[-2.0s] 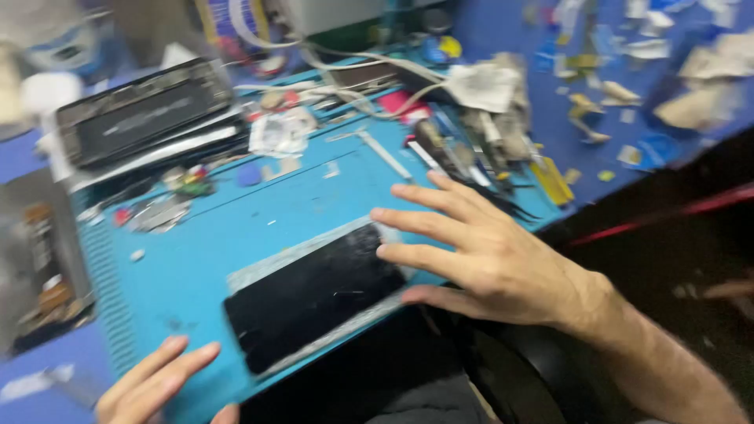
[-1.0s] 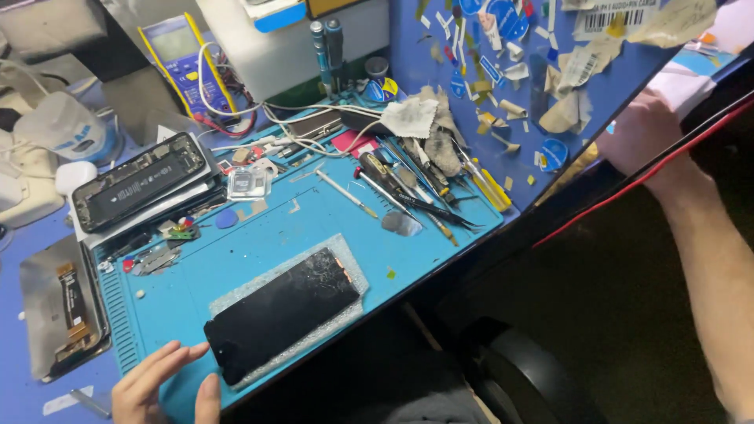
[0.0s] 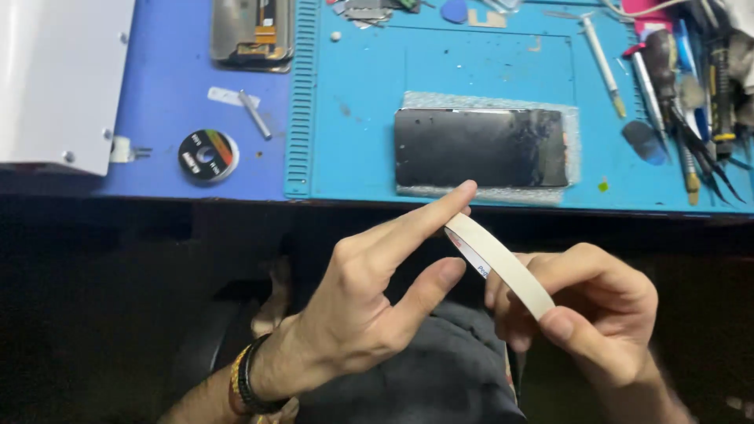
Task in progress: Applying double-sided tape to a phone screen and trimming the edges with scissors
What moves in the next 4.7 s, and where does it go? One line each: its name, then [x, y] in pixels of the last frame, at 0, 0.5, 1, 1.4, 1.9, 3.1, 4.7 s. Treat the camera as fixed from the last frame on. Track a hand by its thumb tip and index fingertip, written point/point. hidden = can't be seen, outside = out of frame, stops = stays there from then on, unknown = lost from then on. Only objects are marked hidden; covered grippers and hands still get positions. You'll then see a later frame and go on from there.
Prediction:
roll of white tape: [500, 266] [425, 274] [442, 297] [521, 258] [599, 147] [580, 76] [625, 121]
strip of white tape: hidden hidden hidden [454, 274] [482, 179] [484, 97] [463, 133]
left hand: [455, 266]/[466, 191] [399, 310]/[390, 236] [402, 292]/[390, 290] [423, 266]/[414, 273] [462, 184]/[434, 179] [448, 77]/[440, 80] [366, 106]/[356, 119]
right hand: [551, 313]/[527, 304] [440, 342]/[434, 320] [445, 362]/[437, 345] [487, 287]/[473, 252] [542, 185]/[509, 153] [534, 146]/[521, 106] [630, 178]/[567, 134]

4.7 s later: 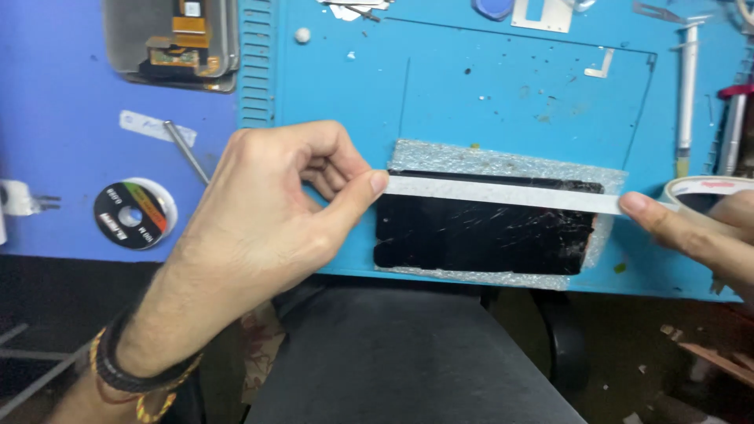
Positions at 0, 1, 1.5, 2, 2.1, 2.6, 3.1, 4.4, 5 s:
roll of white tape: [713, 203] [715, 197] [712, 195] [711, 194] [712, 194] [711, 192] [709, 191] [719, 201] outside
thin white syringe: [687, 100] [641, 126] [636, 133] [634, 142] [633, 142] [627, 159] [625, 162] [634, 147] [634, 147]
left hand: [381, 178]/[365, 199] [381, 180]/[367, 198] [382, 178]/[365, 197] [381, 178]/[366, 196] [380, 177]/[367, 195] [375, 175]/[364, 196] [374, 174]/[362, 195] [439, 265]/[419, 172] [643, 308]/[641, 176]
right hand: [684, 267]/[631, 195] [681, 241]/[630, 184] [688, 237]/[628, 179] [687, 239]/[627, 182] [692, 234]/[628, 182] [697, 223]/[624, 183] [699, 218]/[621, 180] [680, 224]/[611, 178] [694, 227]/[626, 168]

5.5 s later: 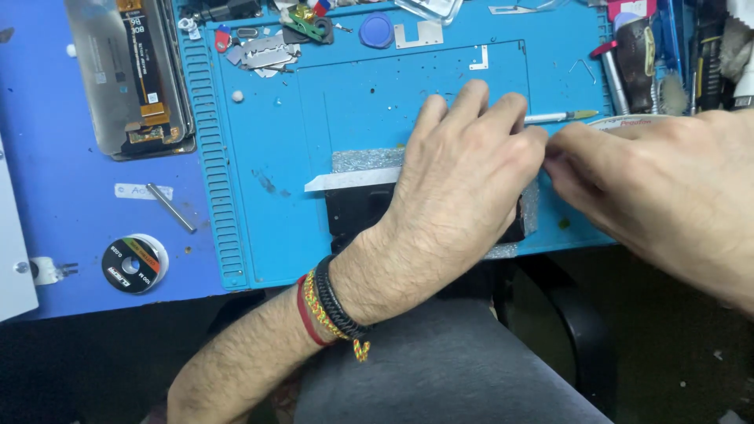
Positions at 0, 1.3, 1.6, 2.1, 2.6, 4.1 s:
roll of white tape: [636, 127] [657, 178] [558, 259] [471, 258] [599, 192] [611, 172]
strip of white tape: [383, 177] [421, 168] stops
strip of white tape: hidden hidden hidden [411, 261] [416, 200] [418, 187]
left hand: [499, 158]/[511, 158] [520, 94]/[581, 50] [499, 282]/[490, 251] [395, 255]/[394, 259] [293, 190]/[284, 208] [303, 181]/[292, 202]
right hand: [556, 159]/[591, 165] [609, 203]/[614, 152] [523, 301]/[504, 240] [477, 326]/[433, 268] [593, 271]/[544, 204] [616, 255]/[537, 161]

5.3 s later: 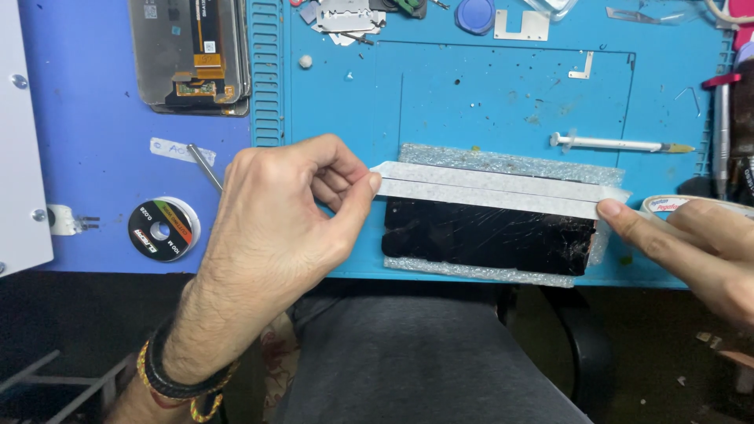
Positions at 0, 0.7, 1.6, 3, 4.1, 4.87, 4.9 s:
roll of white tape: [695, 217] [694, 216] [712, 222] outside [741, 280] [651, 309] [648, 321]
left hand: [369, 179]/[358, 197] [368, 180]/[357, 198] [352, 175]/[343, 158] [622, 212]/[642, 213] [620, 194]/[615, 212] [569, 320]/[573, 320] [564, 322]/[568, 325]
right hand: [678, 264]/[607, 189] [670, 258]/[609, 188] [690, 242]/[599, 179] [646, 223]/[687, 234] [641, 312]/[630, 278] [599, 389]/[546, 298] [592, 375]/[536, 303]

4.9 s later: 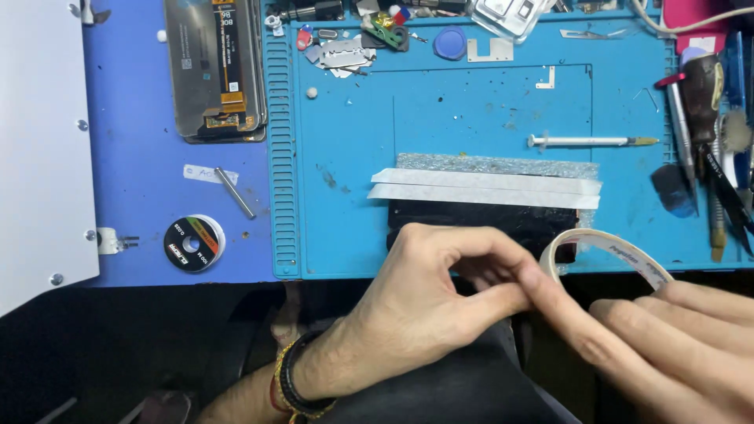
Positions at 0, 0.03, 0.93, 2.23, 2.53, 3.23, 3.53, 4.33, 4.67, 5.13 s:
roll of white tape: [607, 269] [606, 278] [669, 231] [663, 212] [664, 213] [664, 213] [664, 213] [668, 217] [667, 216] [674, 217]
strip of white tape: hidden hidden [497, 225] [477, 214] [477, 215] [477, 215] [477, 215] [475, 212] stops
left hand: [542, 286]/[545, 285] [538, 288]/[541, 291] [369, 200]/[366, 214] [368, 199]/[361, 217] [366, 200]/[360, 217] [366, 200]/[358, 220] [366, 199]/[356, 221] [372, 197]/[358, 217] [339, 179]/[328, 189] [501, 325]/[459, 201]
right hand: [576, 346]/[521, 271] [569, 335]/[513, 275] [667, 273]/[635, 236] [635, 268]/[591, 207] [637, 267]/[590, 208] [636, 256]/[586, 205] [632, 258]/[586, 203] [658, 248]/[584, 205] [657, 243]/[583, 198] [662, 249]/[586, 201]

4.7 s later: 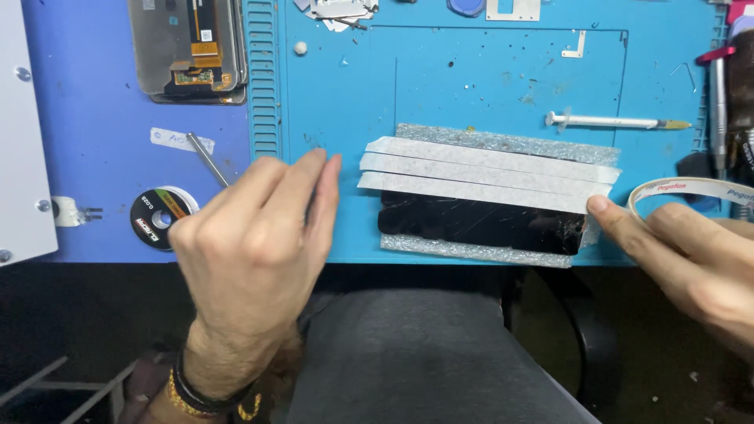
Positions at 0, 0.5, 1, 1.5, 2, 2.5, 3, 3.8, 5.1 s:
roll of white tape: [693, 210] [699, 210] [708, 213] [743, 218] [734, 217] [711, 290] [677, 310] [639, 266] [675, 231]
strip of white tape: [475, 192] [477, 192] [476, 191] [441, 190] [440, 188] [485, 194] stops
strip of white tape: hidden hidden hidden hidden hidden hidden hidden [482, 249] [478, 212]
left hand: [332, 151]/[319, 163] [508, 326]/[469, 183] [609, 327]/[592, 184] [629, 206]/[636, 198] [615, 197]/[616, 196] [623, 198]/[605, 211] [624, 320]/[625, 268] [397, 223]/[380, 245] [368, 190]/[346, 218]
right hand: [676, 238]/[601, 185] [679, 244]/[603, 187] [649, 254]/[601, 191] [631, 223]/[679, 241] [634, 215]/[663, 236] [633, 316]/[608, 288] [615, 330]/[630, 271] [616, 332]/[576, 262] [637, 272]/[600, 214]

